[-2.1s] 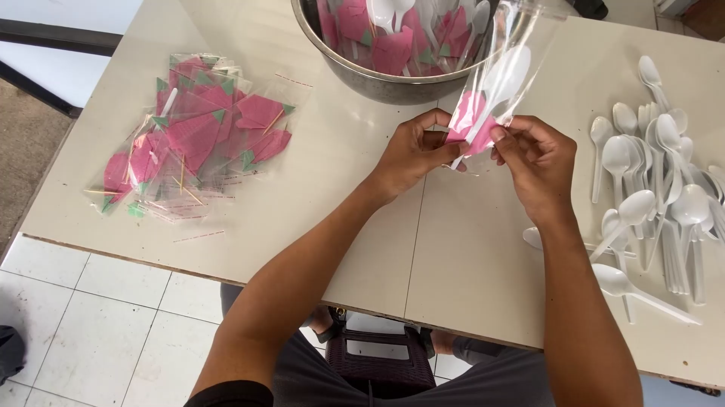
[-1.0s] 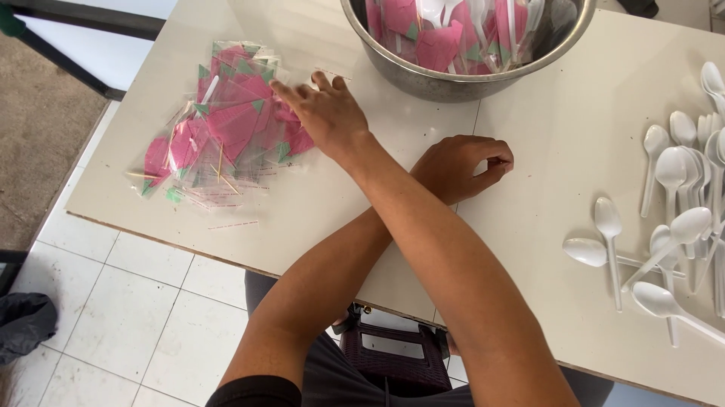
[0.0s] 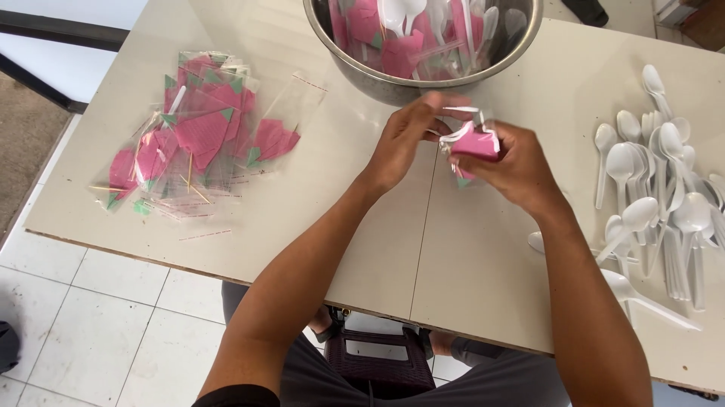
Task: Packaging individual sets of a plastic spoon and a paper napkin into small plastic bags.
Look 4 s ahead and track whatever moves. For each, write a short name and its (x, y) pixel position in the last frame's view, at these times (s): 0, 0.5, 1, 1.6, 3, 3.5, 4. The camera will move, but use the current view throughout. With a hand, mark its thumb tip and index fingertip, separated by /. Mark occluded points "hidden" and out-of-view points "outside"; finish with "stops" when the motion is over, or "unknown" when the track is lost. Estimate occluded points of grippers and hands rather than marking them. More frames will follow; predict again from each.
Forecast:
clear bag with pink napkin: (469, 138) (459, 156) (459, 170) (488, 133) (472, 112) (466, 112) (471, 115)
white plastic spoon: (568, 220) (568, 220) (568, 220) (568, 220) hidden hidden (572, 237)
left hand: (433, 98)/(465, 98) (458, 112)/(460, 106) (462, 139)/(461, 133) (450, 147)/(458, 136) (476, 104)/(474, 109) (456, 106)/(463, 101) (460, 109)/(468, 101)
right hand: (453, 162)/(466, 155) (464, 173)/(461, 179) (481, 138)/(482, 125) (528, 115)/(523, 121) (490, 150)/(485, 138) (609, 117)/(544, 130) (559, 199)/(586, 198)

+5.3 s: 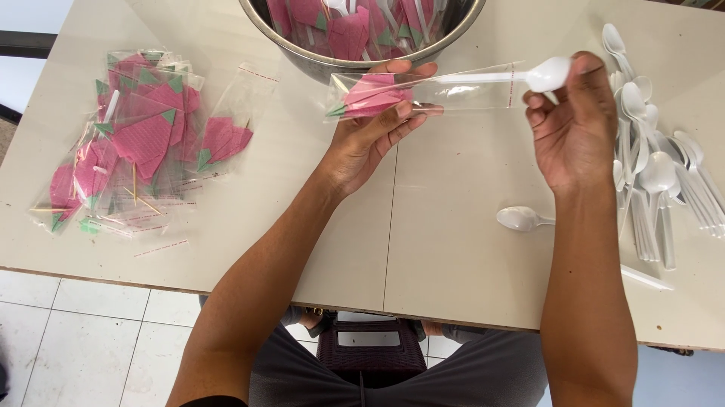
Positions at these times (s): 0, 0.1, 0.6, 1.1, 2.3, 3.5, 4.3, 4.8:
clear bag with pink napkin: (428, 92) (428, 92) (420, 98) (419, 99) (427, 113) (474, 81) (338, 8) (338, 8)
white plastic spoon: (507, 77) (493, 82) (458, 96) (474, 91) (421, 116) (456, 95) hidden hidden
left hand: (408, 105)/(409, 69) (408, 108)/(409, 66) (410, 113)/(407, 68) (410, 113)/(408, 64) (414, 120)/(418, 65) (427, 139)/(436, 117) outside (240, 122)/(229, 93)
right hand: (573, 64)/(575, 71) (553, 72)/(556, 78) (521, 80)/(520, 98) (544, 72)/(544, 90) (473, 111)/(467, 100) (452, 125)/(450, 118) (477, 118)/(457, 119) (468, 119)/(455, 125)

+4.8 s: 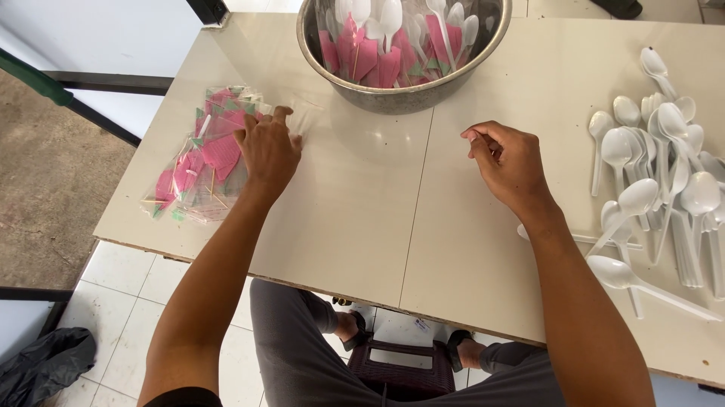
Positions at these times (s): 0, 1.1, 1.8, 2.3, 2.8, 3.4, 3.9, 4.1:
clear bag with pink napkin: (289, 127) (434, 162) (413, 175) (423, 172) (442, 144) (465, 104) (466, 101) (449, 102)
left hand: (294, 139)/(287, 116) (441, 134)/(448, 130) (428, 153)/(427, 148) (426, 158)/(431, 145) (413, 157)/(421, 146) (400, 127)/(396, 151) (427, 156)/(447, 139) (420, 132)/(442, 119)
right hand: (476, 134)/(466, 140) (452, 167)/(448, 160) (436, 148)/(429, 138) (451, 147)/(447, 143) (474, 136)/(470, 130) (507, 100)/(498, 106) (507, 102)/(506, 104) (484, 119)/(489, 114)

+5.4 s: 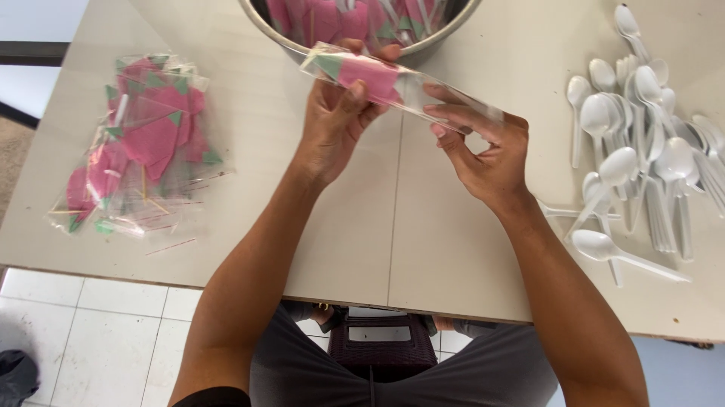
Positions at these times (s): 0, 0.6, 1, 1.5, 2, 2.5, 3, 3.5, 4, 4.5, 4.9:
clear bag with pink napkin: (402, 88) (390, 78) (378, 73) (376, 72) (363, 68) (383, 66) (393, 73) (405, 81) (403, 84) (402, 85) (415, 91)
white plastic spoon: (555, 211) (555, 211) (555, 211) (532, 197) (586, 78) (496, 61) (456, 71) (433, 78) (416, 92) (406, 96) (402, 97)
left hand: (362, 84)/(362, 49) (347, 70)/(343, 44) (329, 62)/(330, 35) (327, 61)/(328, 37) (309, 56)/(318, 32) (334, 64)/(334, 31) (349, 67)/(342, 35) (364, 79)/(350, 38) (371, 80)/(358, 34) (370, 80)/(354, 31) (388, 89)/(399, 91)
right hand: (438, 122)/(429, 112) (450, 118)/(456, 116) (508, 194)/(508, 167) (514, 214)/(512, 184) (639, 95)/(642, 62) (542, 75)/(549, 46) (500, 86)/(502, 50) (478, 106)/(479, 67) (470, 105)/(482, 92) (475, 108)/(469, 104) (468, 110)/(471, 99)

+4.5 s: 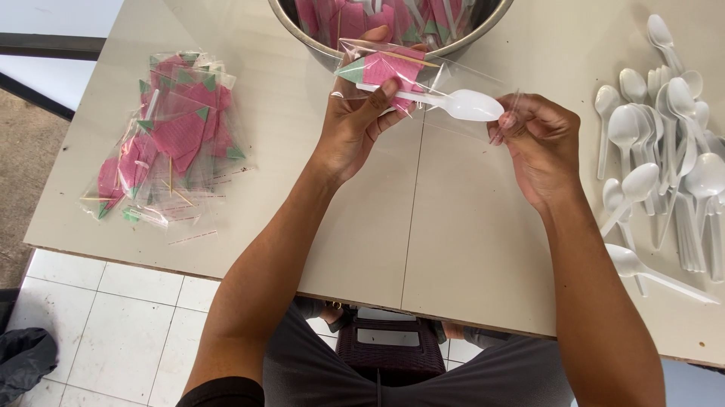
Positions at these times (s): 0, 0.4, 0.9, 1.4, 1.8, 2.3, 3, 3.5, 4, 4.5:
clear bag with pink napkin: (428, 89) (441, 96) (440, 96) (441, 97) (442, 97) (442, 98) (445, 96) stops
left hand: (397, 84)/(383, 35) (415, 93)/(425, 95) (425, 98)/(437, 118) (431, 99)/(439, 123) (431, 102)/(441, 120) (429, 103)/(438, 115) (430, 103)/(436, 115) (432, 97)/(439, 116) (428, 97)/(439, 112) (434, 100)/(434, 123)
right hand: (501, 115)/(495, 111) (493, 116)/(497, 106) (495, 112)/(487, 111) (514, 108)/(482, 107) (495, 113)/(479, 110) stops

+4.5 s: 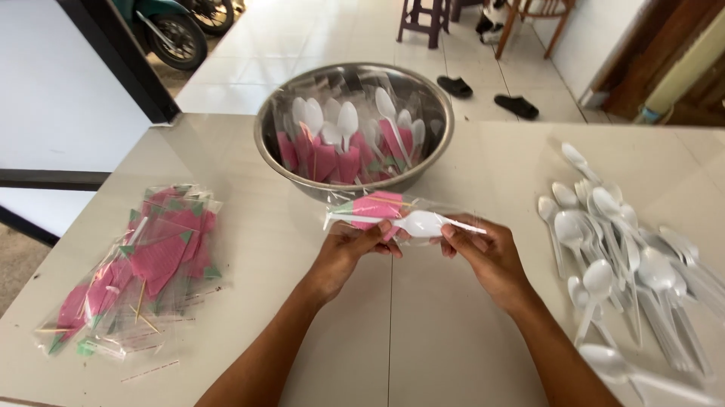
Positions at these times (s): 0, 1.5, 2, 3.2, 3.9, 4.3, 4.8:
clear bag with pink napkin: (403, 217) (409, 210) (424, 211) (369, 146) stops
clear bag with pink napkin: (154, 269) (154, 269) (154, 269) (154, 269) (155, 264) (382, 230) (403, 232)
white plastic spoon: (393, 223) (403, 216) (429, 211) (371, 144) stops
left hand: (391, 221)/(395, 239) (380, 221)/(391, 229) (382, 223)/(383, 212) (201, 234)/(172, 222) (190, 233)/(197, 225) (391, 195)/(397, 188) (375, 205)/(374, 197)
right hand: (446, 228)/(431, 225) (454, 224)/(442, 218) (463, 216)/(460, 212) (465, 222)/(457, 209) (460, 229)/(446, 224) (450, 230)/(420, 226) (444, 255)/(436, 235)

